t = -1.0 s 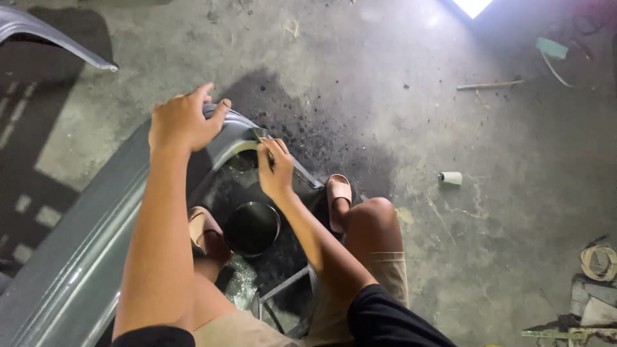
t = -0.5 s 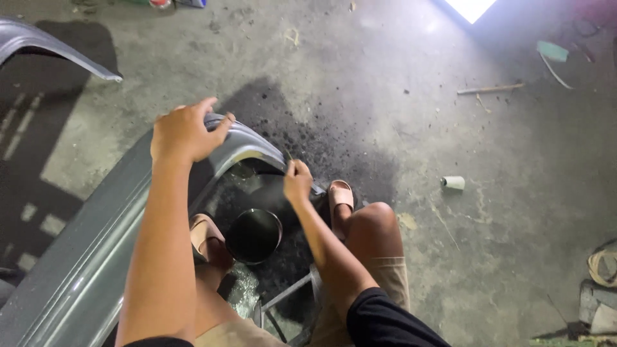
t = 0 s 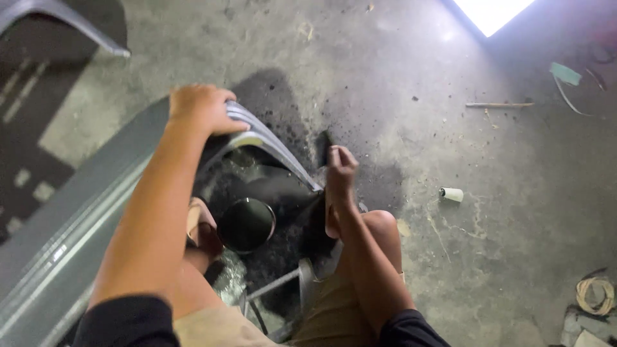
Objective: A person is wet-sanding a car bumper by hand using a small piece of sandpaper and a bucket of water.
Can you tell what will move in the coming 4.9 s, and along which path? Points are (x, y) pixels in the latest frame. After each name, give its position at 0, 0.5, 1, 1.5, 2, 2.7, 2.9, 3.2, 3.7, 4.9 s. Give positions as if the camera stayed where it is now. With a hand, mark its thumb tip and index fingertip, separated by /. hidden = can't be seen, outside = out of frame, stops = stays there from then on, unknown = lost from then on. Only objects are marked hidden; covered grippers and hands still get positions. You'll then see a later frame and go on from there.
gray car bumper: (111, 188) (142, 171) (136, 161) (125, 171) (131, 160) (137, 167) (133, 167) (132, 165) (138, 162) (188, 154)
small dark piece of sandpaper: (325, 145) (353, 131) (338, 136) (299, 154) (295, 146) (290, 147) (287, 142) (276, 134) (285, 146) (311, 171)
left hand: (244, 131)/(231, 107) (273, 144)/(257, 126) (257, 124)/(245, 110) (253, 115)/(221, 84) (253, 120)/(231, 79) (254, 125)/(228, 95) (254, 124)/(221, 90) (254, 122)/(221, 92) (255, 123)/(227, 92) (284, 161)/(282, 159)
right hand: (334, 148)/(327, 150) (369, 131)/(362, 133) (347, 127)/(344, 130) (291, 170)/(299, 146) (288, 159)/(296, 139) (289, 153)/(292, 136) (283, 151)/(287, 134) (275, 152)/(281, 130) (285, 158)/(289, 143) (306, 178)/(310, 172)

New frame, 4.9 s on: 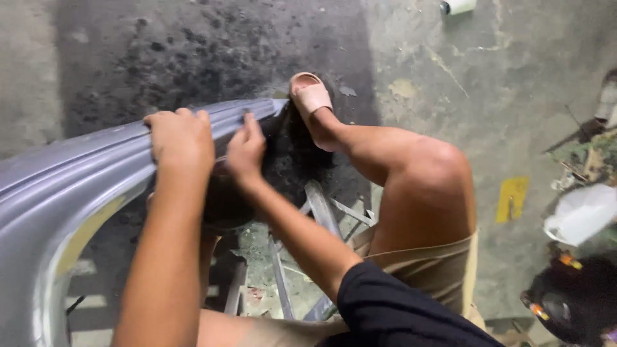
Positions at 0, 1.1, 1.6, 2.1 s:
gray car bumper: (48, 207) (87, 199) (101, 201) (55, 217)
small dark piece of sandpaper: (244, 117) (253, 119) (253, 126) (267, 127)
left hand: (199, 127)/(197, 119) (224, 128)/(227, 117) (227, 130)/(230, 117) (220, 141)/(223, 126)
right hand: (243, 131)/(245, 117) (250, 129)/(252, 118) (255, 129)/(256, 119) (260, 132)/(259, 125)

